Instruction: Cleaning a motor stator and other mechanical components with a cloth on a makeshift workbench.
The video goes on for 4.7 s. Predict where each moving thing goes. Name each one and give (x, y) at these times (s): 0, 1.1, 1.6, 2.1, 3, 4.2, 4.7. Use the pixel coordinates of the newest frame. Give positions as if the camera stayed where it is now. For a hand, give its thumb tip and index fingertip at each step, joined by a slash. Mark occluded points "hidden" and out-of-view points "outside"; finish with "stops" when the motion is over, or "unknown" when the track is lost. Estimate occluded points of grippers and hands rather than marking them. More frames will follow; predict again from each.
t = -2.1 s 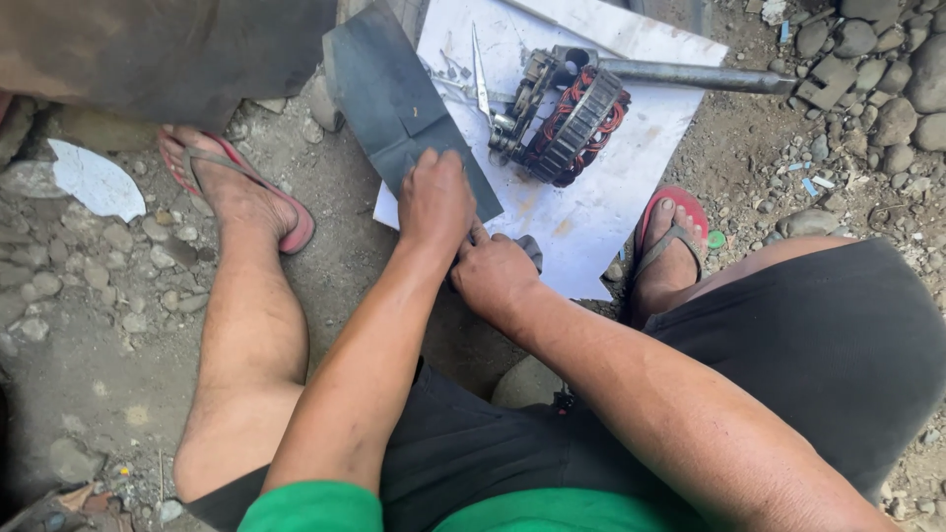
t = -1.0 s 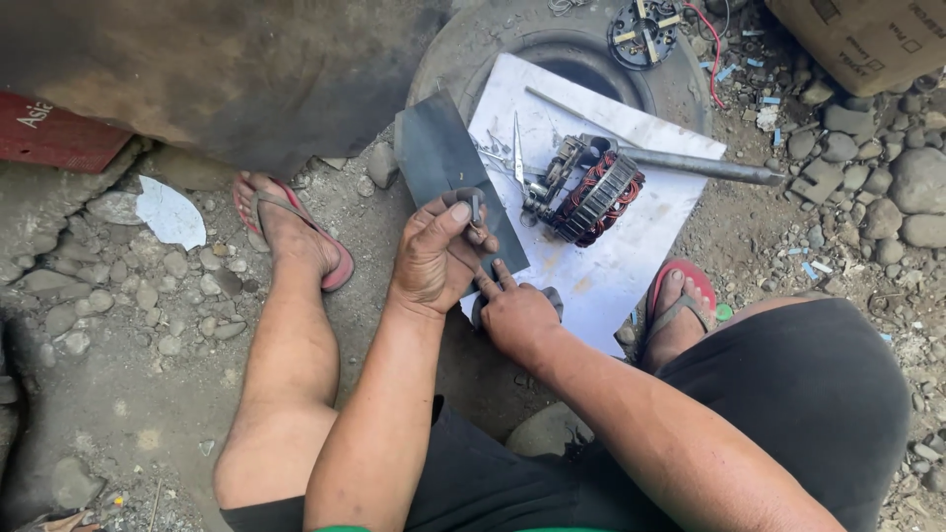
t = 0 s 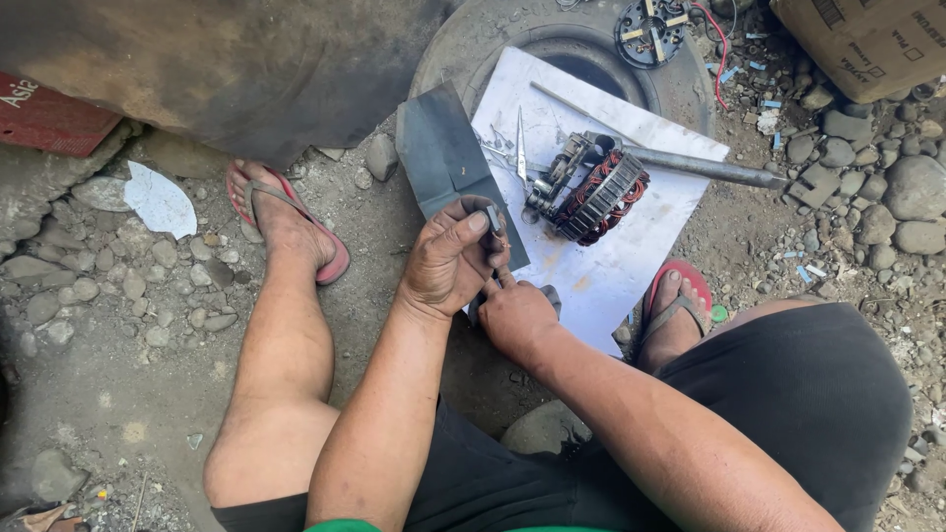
left hand: (485, 220)/(489, 208) (496, 224)/(495, 213) (496, 227)/(494, 221) stops

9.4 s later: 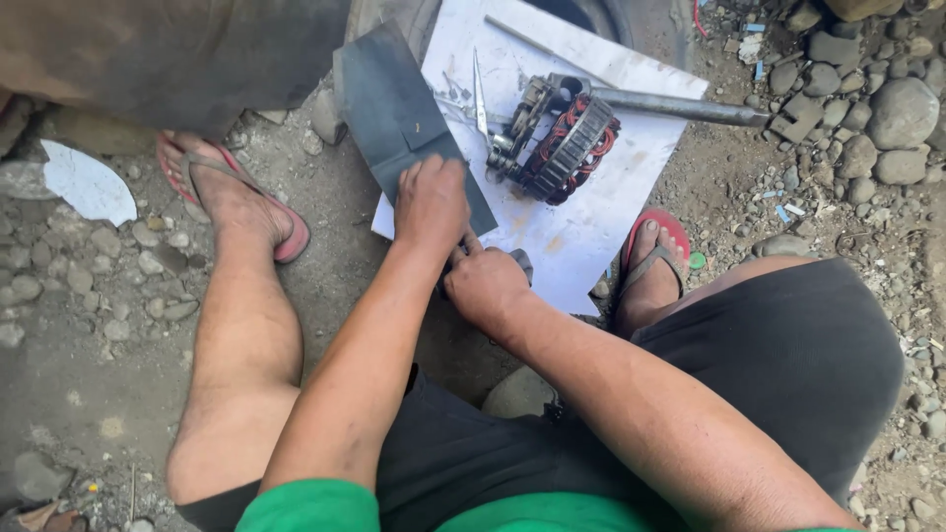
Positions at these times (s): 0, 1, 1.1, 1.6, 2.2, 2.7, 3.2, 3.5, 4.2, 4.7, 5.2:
dark grey sandpaper sheet: (402, 127) (400, 128) (404, 126) (390, 114) (410, 178) (407, 165) stops
grey cloth rag: (522, 263) (519, 264) (521, 263) (518, 263) (449, 277) (441, 314) (433, 332) (422, 359) (458, 371) (452, 372) (504, 242)
small carbon brush with copper lead: hidden hidden hidden (445, 147) (186, 342) (289, 313) (349, 276) (331, 248) hidden hidden hidden
left hand: (454, 186)/(451, 185) (454, 186)/(449, 189) (457, 181)/(452, 183) (453, 157)/(443, 156) (172, 347)/(175, 327) (284, 335)/(274, 304) (355, 296)/(323, 268) (349, 260)/(330, 226) (445, 92)/(464, 96) (444, 85)/(457, 87) (405, 200)/(383, 185)
right hand: (463, 283)/(462, 277) (460, 282)/(459, 278) (461, 282)/(459, 277) (458, 282)/(455, 277) (466, 301)/(465, 295) (428, 345)/(440, 332) (452, 355)/(464, 350) (420, 381)/(470, 374) (492, 381)/(494, 383) (489, 382)/(492, 382) (461, 257)/(479, 254)

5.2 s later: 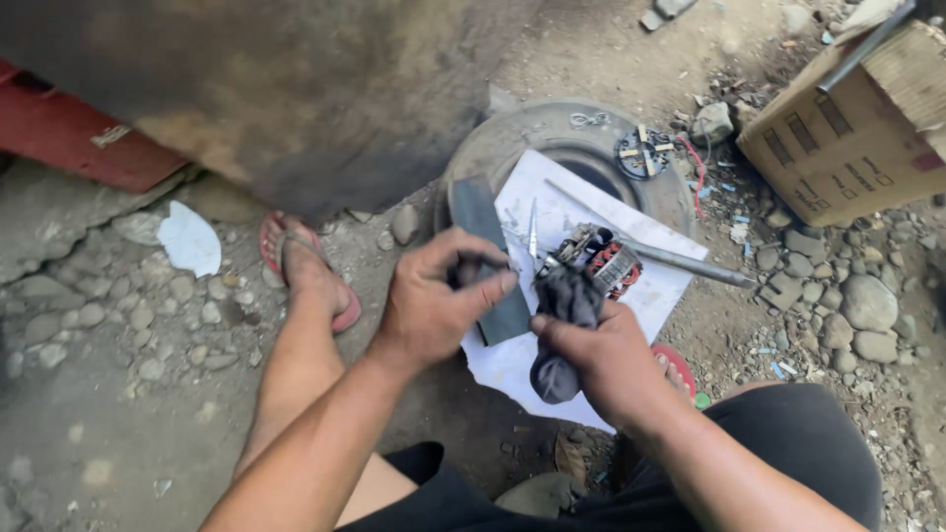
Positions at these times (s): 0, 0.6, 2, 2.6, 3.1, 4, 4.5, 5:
grey cloth rag: (565, 322) (535, 368) (535, 358) stops
small carbon brush with copper lead: hidden (478, 383) (446, 362) (453, 364) (460, 368) (469, 364) stops
left hand: (513, 276)/(502, 263) (482, 387)/(473, 368) (449, 366)/(450, 353) (450, 368)/(451, 349) (456, 374)/(459, 356) (464, 371)/(464, 358) stops
right hand: (531, 329)/(544, 329) (506, 368)/(505, 352) (508, 348)/(509, 338) (508, 348)/(511, 337) (500, 350)/(505, 341) stops

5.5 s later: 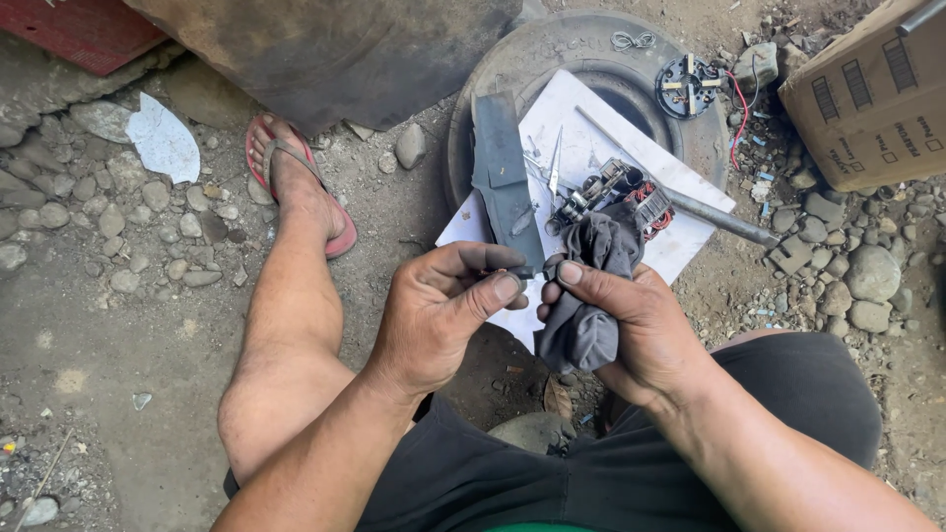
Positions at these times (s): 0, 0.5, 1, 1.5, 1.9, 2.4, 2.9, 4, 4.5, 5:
dark grey sandpaper sheet: (506, 182) (506, 182) (506, 182) (506, 182) (506, 182) (506, 182) (502, 176) (498, 176) (471, 177) (453, 184)
grey cloth rag: (590, 284) (586, 289) (588, 291) (570, 299) (589, 313) (551, 124) (546, 249) (533, 310) (491, 306) (488, 304)
small carbon brush with copper lead: (522, 272) (531, 276) (528, 270) (492, 240) (504, 211) (467, 193) hidden hidden hidden hidden
small carbon brush: (550, 269) (549, 269) (547, 271) (536, 301) hidden hidden hidden hidden hidden hidden
left hand: (514, 281)/(518, 259) (523, 277)/(535, 262) (511, 272)/(523, 267) (495, 235)/(495, 230) (517, 216)/(510, 210) (477, 194)/(476, 193) (516, 241)/(514, 230) (507, 248)/(509, 242) (501, 249)/(505, 241) (495, 245)/(500, 235)
right hand: (562, 273)/(559, 270) (560, 277)/(556, 271) (548, 275)/(547, 269) (534, 298)/(540, 297) (581, 302)/(581, 293) (562, 154)/(559, 148) (543, 266)/(543, 258) (511, 317)/(509, 310) (508, 315)/(503, 312) (502, 314)/(501, 310)

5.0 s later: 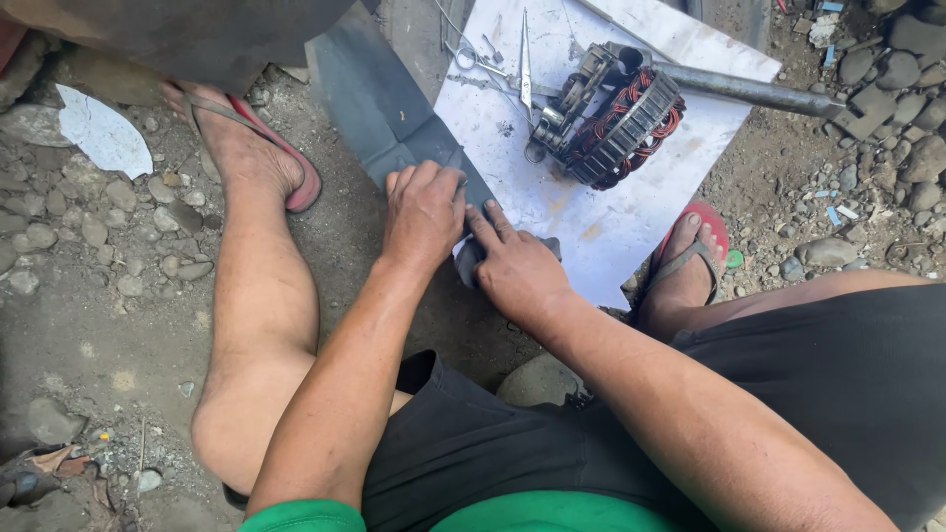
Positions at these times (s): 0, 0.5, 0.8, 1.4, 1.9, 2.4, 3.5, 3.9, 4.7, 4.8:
dark grey sandpaper sheet: (396, 127) (399, 123) (400, 126) (407, 122) (405, 118) (406, 126) (435, 109) stops
grey cloth rag: (469, 262) (469, 259) (469, 260) (474, 256) (472, 255) (474, 254) (560, 234) stops
left hand: (461, 193)/(463, 180) (472, 182)/(470, 179) (461, 190)/(462, 183) (475, 190)/(473, 184) (478, 170)/(474, 170) (470, 189)/(463, 192) (470, 137)/(469, 125) (468, 140)/(470, 132) (471, 151)/(465, 149) (471, 151)/(465, 149)
right hand: (486, 270)/(486, 264) (491, 266)/(490, 261) (490, 267)/(490, 261) (490, 250)/(494, 243) (490, 253)/(492, 247) stops

